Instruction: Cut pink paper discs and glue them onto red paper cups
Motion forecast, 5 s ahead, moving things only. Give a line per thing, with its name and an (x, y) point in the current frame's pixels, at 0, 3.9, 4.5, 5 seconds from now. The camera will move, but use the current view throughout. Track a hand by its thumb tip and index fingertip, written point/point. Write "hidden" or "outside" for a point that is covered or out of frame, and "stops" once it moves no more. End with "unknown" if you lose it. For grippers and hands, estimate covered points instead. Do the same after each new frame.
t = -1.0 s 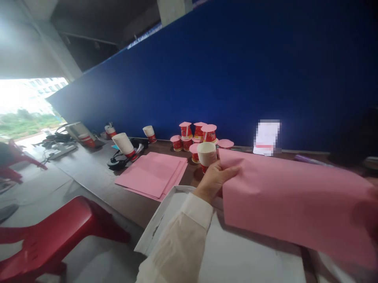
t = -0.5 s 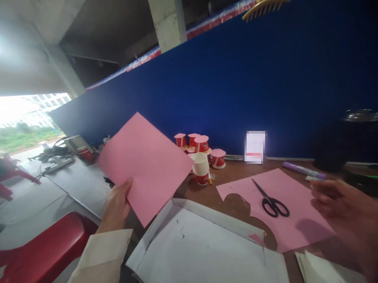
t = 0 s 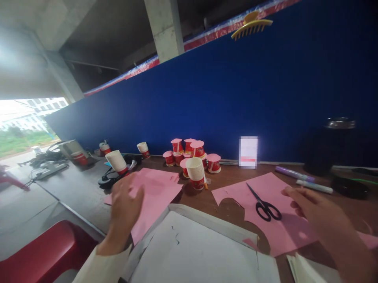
red printed paper cup: hidden (209, 174) (239, 171) (244, 175)
white marker with orange end: (206, 183) hidden (283, 184) (285, 184)
left hand: (143, 184)/(138, 175) (198, 190)/(198, 191) (238, 179)/(232, 182) (243, 181)/(236, 185)
right hand: (287, 187)/(286, 193) (215, 183)/(217, 174) (283, 193)/(281, 191) (279, 191)/(277, 185)

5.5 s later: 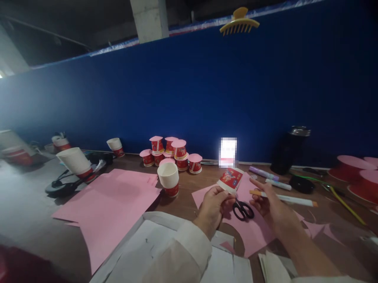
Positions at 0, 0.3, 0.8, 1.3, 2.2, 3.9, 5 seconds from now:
red printed paper cup: (230, 180) (228, 180) (229, 182) (227, 180) (219, 174) (253, 194) (255, 192)
white marker with orange end: (274, 192) (287, 198) (285, 214) (276, 201) (259, 192) (266, 187) (273, 194)
left hand: (231, 189)/(226, 191) (233, 191)/(228, 189) (233, 192)/(228, 194) (233, 191)/(234, 196) (247, 198)/(244, 211) (259, 209)/(253, 203) (238, 194)/(240, 201)

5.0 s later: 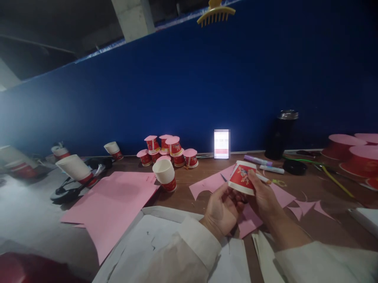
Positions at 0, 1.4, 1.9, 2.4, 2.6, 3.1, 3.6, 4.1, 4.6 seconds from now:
red printed paper cup: (243, 178) (219, 170) stops
white marker with orange end: (262, 178) (247, 184) stops
left hand: (230, 182)/(232, 188) (224, 179)/(224, 180) stops
right hand: (247, 170)/(245, 173) (236, 183)/(231, 179) stops

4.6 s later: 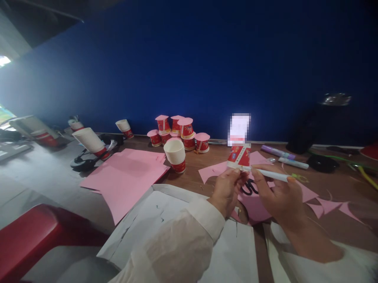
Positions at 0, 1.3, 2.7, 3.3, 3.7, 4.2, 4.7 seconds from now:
red printed paper cup: (239, 156) (252, 161) (243, 162) stops
white marker with orange end: (270, 174) (280, 169) (283, 179) (279, 177) (276, 176) stops
left hand: (244, 166)/(243, 169) (244, 167)/(246, 169) (246, 169)/(240, 167) stops
right hand: (254, 170)/(250, 168) (267, 162)/(271, 157) (263, 174)/(258, 166) (260, 171)/(256, 168) (257, 172)/(252, 169) (256, 172)/(253, 167) (257, 171)/(255, 167)

